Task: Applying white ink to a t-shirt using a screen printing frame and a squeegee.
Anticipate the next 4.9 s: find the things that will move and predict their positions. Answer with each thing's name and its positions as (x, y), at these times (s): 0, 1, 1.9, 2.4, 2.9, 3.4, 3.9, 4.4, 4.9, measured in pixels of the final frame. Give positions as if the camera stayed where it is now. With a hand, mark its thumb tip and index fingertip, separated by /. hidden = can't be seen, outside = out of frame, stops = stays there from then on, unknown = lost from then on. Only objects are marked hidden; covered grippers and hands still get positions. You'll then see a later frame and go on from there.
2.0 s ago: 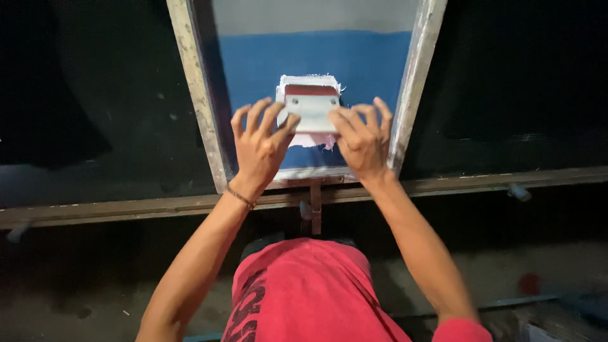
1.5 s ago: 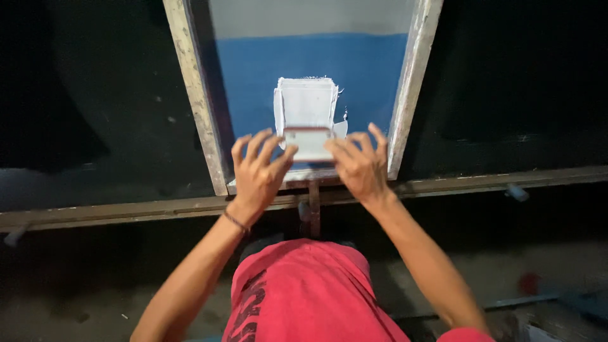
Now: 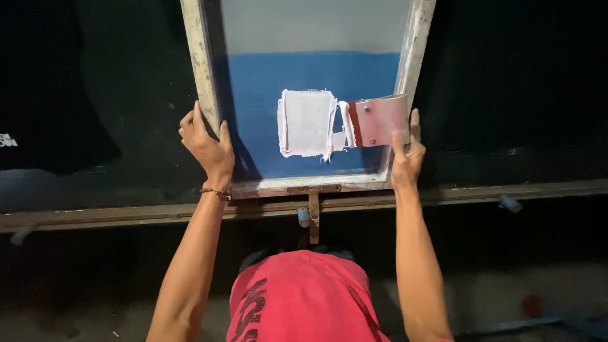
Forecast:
screen printing frame with blue mesh: (309, 90) (313, 87) (315, 89) (317, 87) (323, 86) stops
metal squeegee with red blade: (376, 122) (398, 125) (396, 129) (395, 122) (398, 122) (394, 122) (395, 129) stops
left hand: (224, 120)/(196, 100) (223, 122)/(197, 94) (222, 119)/(199, 89) (221, 115)/(201, 86) (226, 115)/(204, 87) (229, 122)/(203, 95) (224, 121)/(206, 92) (226, 115)/(210, 86) (226, 114)/(210, 85)
right hand: (392, 131)/(404, 113) (416, 131)/(410, 132) (416, 139)/(409, 145) (416, 127)/(410, 144) (417, 130)/(413, 131) (410, 133)/(413, 126) (416, 141)/(410, 143) stops

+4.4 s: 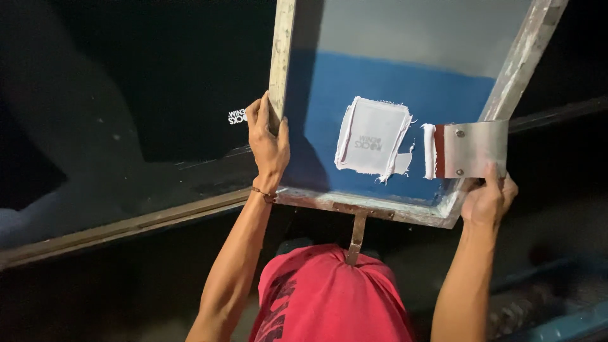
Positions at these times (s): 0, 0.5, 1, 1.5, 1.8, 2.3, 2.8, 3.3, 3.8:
screen printing frame with blue mesh: (388, 102) (388, 102) (391, 100) (393, 93) (388, 90) (385, 94) (385, 93) (377, 99) (372, 97)
metal squeegee with red blade: (467, 150) (466, 147) (470, 147) (481, 133) (476, 119) (465, 125) (462, 126) (455, 129) (452, 126)
right hand: (491, 166)/(484, 161) (490, 164)/(482, 161) (494, 163)/(487, 162) (511, 150)/(501, 146) (504, 127)/(500, 129) (495, 136)/(489, 137) (489, 137)/(479, 145) (479, 139)/(479, 131) (481, 137)/(478, 138)

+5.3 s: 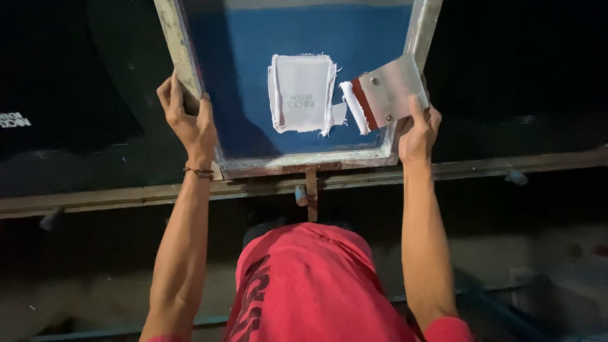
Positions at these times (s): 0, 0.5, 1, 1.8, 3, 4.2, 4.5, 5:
metal squeegee with red blade: (388, 93) (377, 100) (328, 137) (291, 114) (287, 88) (290, 137) (293, 150) (359, 113)
left hand: (205, 95)/(175, 67) (206, 94)/(166, 72) (318, 166)/(318, 154) (278, 136)/(275, 128) (274, 105)/(272, 93) (278, 155)/(277, 146) (282, 165)/(278, 143) (210, 109)/(169, 86)
right hand: (411, 95)/(408, 93) (398, 110)/(400, 91) (355, 153)/(343, 143) (315, 123)/(309, 118) (303, 101)/(309, 90) (314, 151)/(311, 143) (313, 163)/(312, 151) (378, 125)/(382, 142)

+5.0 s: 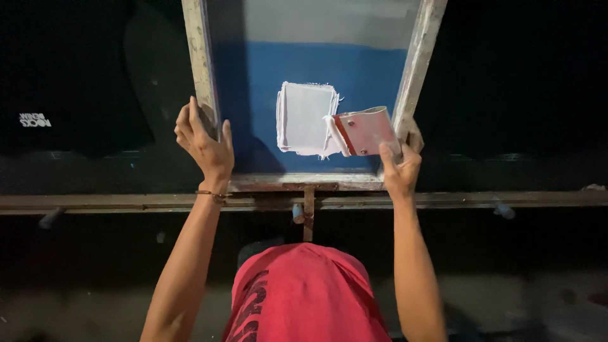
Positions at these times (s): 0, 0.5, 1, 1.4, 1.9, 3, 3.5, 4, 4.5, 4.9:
screen printing frame with blue mesh: (310, 85) (311, 85) (320, 85) (335, 85) (336, 87) (337, 88) (340, 89) (340, 91) (338, 87) (333, 86)
metal squeegee with red blade: (365, 133) (376, 120) (394, 123) (408, 126) (398, 132) (398, 132) (399, 136) (401, 137) (405, 126) (407, 116)
left hand: (227, 120)/(194, 96) (223, 115)/(200, 92) (227, 116)/(203, 89) (235, 114)/(217, 88) (239, 119)/(217, 89) (234, 119)/(216, 91) (233, 118)/(217, 89) (236, 115)/(220, 87) (236, 112)/(218, 86) (231, 109)/(210, 82)
right hand: (382, 145)/(384, 160) (394, 129)/(390, 130) (414, 135)/(420, 116) (431, 131)/(421, 153) (415, 136)/(410, 144) (420, 144)/(421, 127) (419, 147)/(418, 136) (421, 150)/(420, 136) (427, 136)/(428, 118) (429, 110)/(423, 118)

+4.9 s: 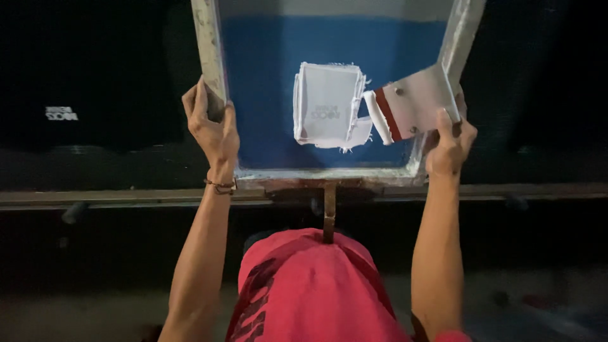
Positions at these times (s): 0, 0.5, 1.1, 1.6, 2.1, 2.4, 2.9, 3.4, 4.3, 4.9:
screen printing frame with blue mesh: (333, 72) (328, 78) (328, 81) (331, 80) (332, 75) (337, 73) (341, 62) (345, 60) (347, 60) (357, 65)
metal squeegee with red blade: (415, 104) (407, 109) (404, 114) (405, 116) (408, 112) (417, 107) (425, 93) (422, 84) (424, 84) (444, 90)
left hand: (225, 101)/(200, 73) (226, 105)/(203, 79) (225, 111)/(200, 86) (228, 111)/(205, 88) (232, 111)/(211, 89) (233, 107)/(211, 81) (232, 110)/(213, 87) (242, 117)/(224, 91) (245, 117)/(225, 84) (249, 112)/(228, 84)
right hand: (440, 96)/(433, 105) (428, 116)/(426, 122) (429, 109)/(422, 124) (427, 108)/(421, 111) (434, 104)/(424, 106) (438, 101)/(431, 100) (453, 97)/(441, 89) (443, 89)/(455, 59) (441, 85)/(449, 65) (461, 86)/(458, 85)

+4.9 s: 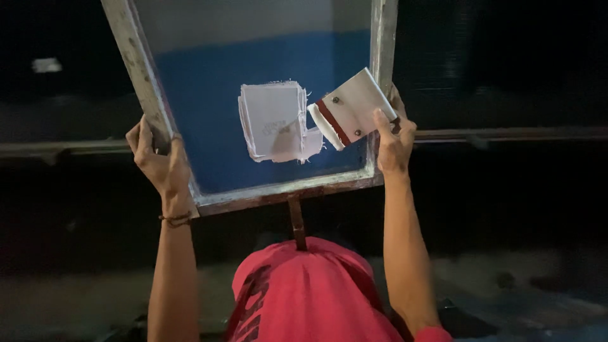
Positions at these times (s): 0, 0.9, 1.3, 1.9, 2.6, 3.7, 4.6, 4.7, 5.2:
screen printing frame with blue mesh: (268, 85) (259, 86) (248, 86) (221, 103) (234, 112) (219, 96) stops
metal squeegee with red blade: (353, 108) (358, 117) (351, 115) (343, 120) (353, 126) (294, 173) (287, 182) stops
left hand: (173, 136)/(141, 111) (171, 119)/(138, 98) (173, 121)/(141, 97) (170, 130)/(135, 108) (196, 145)/(162, 121) (217, 149)/(180, 122) (127, 138)/(143, 151) (99, 139)/(120, 155) (100, 126)/(111, 114)
right hand: (367, 104)/(367, 102) (382, 118)/(397, 98) (374, 116)/(391, 96) (369, 121)/(380, 104) (383, 116)/(378, 137) (313, 182)/(314, 171) (242, 146)/(238, 155) (225, 137)/(221, 157) (205, 128)/(194, 117)

